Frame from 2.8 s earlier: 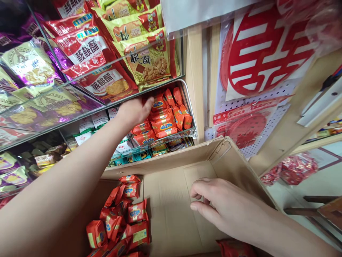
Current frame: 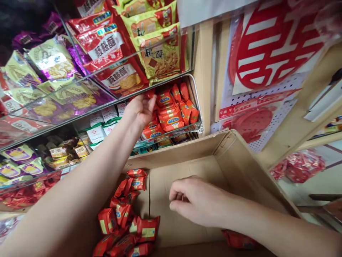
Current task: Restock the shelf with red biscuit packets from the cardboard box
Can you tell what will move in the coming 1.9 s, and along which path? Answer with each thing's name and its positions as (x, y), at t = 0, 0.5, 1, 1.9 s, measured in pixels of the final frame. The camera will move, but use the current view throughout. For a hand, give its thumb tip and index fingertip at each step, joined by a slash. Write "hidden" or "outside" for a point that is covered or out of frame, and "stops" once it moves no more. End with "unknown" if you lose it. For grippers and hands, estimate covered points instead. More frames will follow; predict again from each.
left hand: (144, 94)/(145, 89) (141, 81)/(146, 70) (133, 82)/(128, 67) (125, 76)/(124, 64)
right hand: (175, 204)/(173, 207) (178, 218)/(180, 212) (182, 219)/(181, 204) (185, 220)/(185, 203)

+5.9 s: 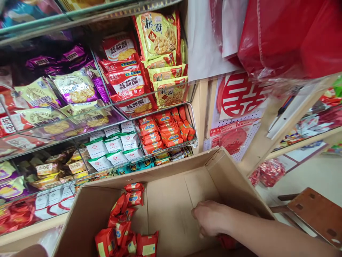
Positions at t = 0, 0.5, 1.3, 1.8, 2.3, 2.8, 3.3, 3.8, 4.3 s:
red biscuit packet: (229, 242) (209, 225) (172, 194) (163, 181) (172, 178) (154, 127) hidden hidden hidden

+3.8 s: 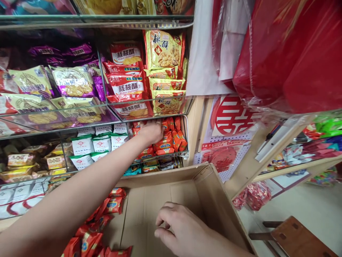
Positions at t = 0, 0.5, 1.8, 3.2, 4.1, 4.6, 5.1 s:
red biscuit packet: hidden hidden hidden (149, 192) (151, 127) (157, 121) (157, 120)
red biscuit packet: (119, 253) hidden outside outside stops
left hand: (164, 128)/(160, 123) (166, 124)/(160, 124) outside/(140, 249) (146, 192)/(149, 186) (148, 128)/(151, 127) (155, 116)/(157, 111) (155, 115)/(158, 113)
right hand: (159, 234)/(158, 233) (159, 241)/(158, 236) (164, 244)/(163, 233) (166, 204)/(165, 189) (172, 207)/(167, 206) (173, 215)/(170, 217) (171, 221)/(168, 223)

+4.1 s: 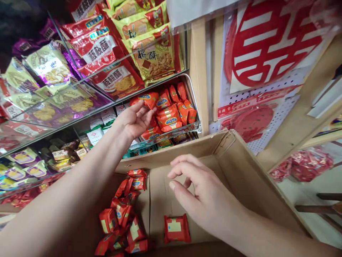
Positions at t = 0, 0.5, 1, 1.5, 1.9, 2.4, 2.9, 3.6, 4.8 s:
red biscuit packet: (145, 101) (155, 95) (154, 94) (156, 92) (155, 94) (151, 98) (151, 110) hidden hidden
left hand: (143, 104)/(144, 101) (151, 89)/(152, 82) (150, 87)/(152, 84) (145, 95)/(147, 88) (144, 99)/(145, 95) (139, 100)/(140, 99) (141, 112)/(145, 108) unknown
right hand: (178, 183)/(171, 182) (179, 191)/(173, 194) (177, 197)/(174, 199) (178, 203)/(181, 206) (178, 206)/(179, 208) (181, 216)/(183, 217) (182, 222)/(189, 220) (188, 227)/(190, 223) (186, 235)/(188, 225)

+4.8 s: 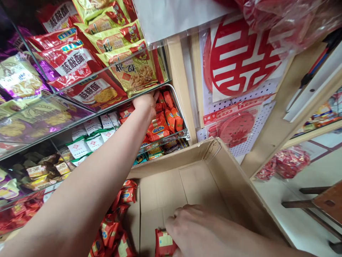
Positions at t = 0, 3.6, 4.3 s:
red biscuit packet: (166, 242) (151, 205) (139, 146)
left hand: (151, 88)/(148, 76) (153, 216)/(153, 191) (122, 140)/(135, 138)
right hand: (173, 256)/(176, 244) (152, 217)/(156, 200) (148, 148)/(146, 140)

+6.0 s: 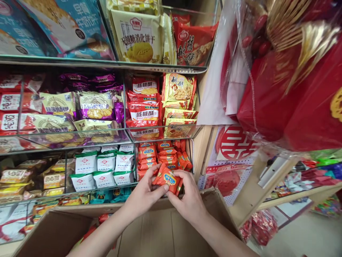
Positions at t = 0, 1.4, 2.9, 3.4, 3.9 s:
left hand: (168, 184)/(163, 166) (162, 132)/(162, 127) unknown
right hand: (171, 189)/(173, 175) (173, 205)/(173, 201) (174, 210)/(172, 201) stops

